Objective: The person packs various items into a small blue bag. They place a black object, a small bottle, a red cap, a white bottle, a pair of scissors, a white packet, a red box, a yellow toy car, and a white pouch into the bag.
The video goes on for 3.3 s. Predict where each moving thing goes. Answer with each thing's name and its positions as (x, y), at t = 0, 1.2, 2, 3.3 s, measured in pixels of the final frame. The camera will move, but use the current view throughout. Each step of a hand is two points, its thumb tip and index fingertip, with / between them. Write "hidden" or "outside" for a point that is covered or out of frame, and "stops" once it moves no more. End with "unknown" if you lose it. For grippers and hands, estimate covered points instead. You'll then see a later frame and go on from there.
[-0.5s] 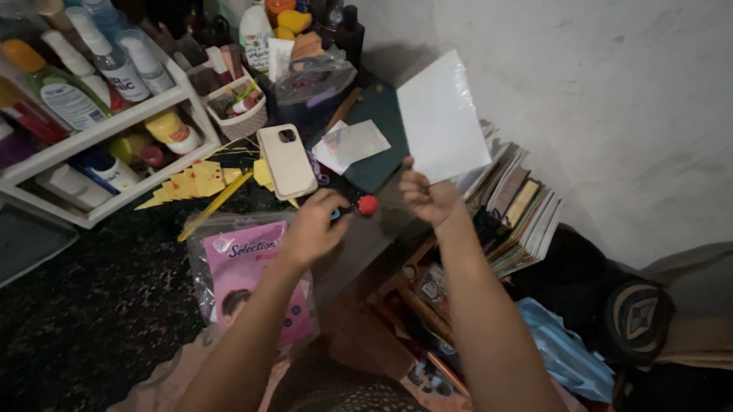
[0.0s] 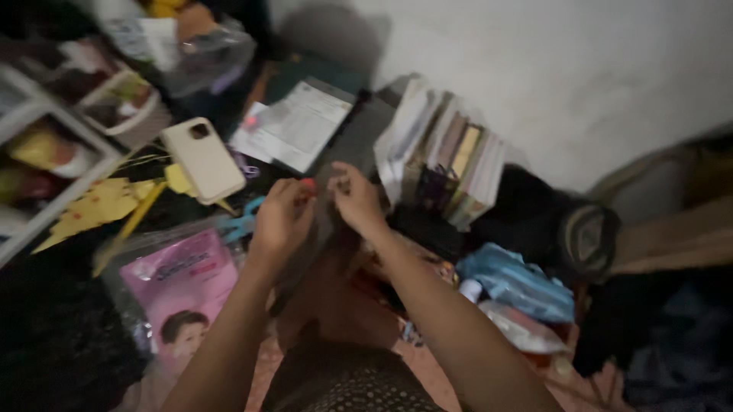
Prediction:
small light blue bag: (518, 283) (518, 283) (527, 285) (528, 297)
left hand: (312, 198)/(308, 189) (405, 273)/(415, 260) (439, 267)/(445, 259) (472, 266)/(477, 258)
right hand: (333, 190)/(337, 166) (531, 317)/(547, 298) (531, 296)/(542, 280) (598, 324)/(612, 329)

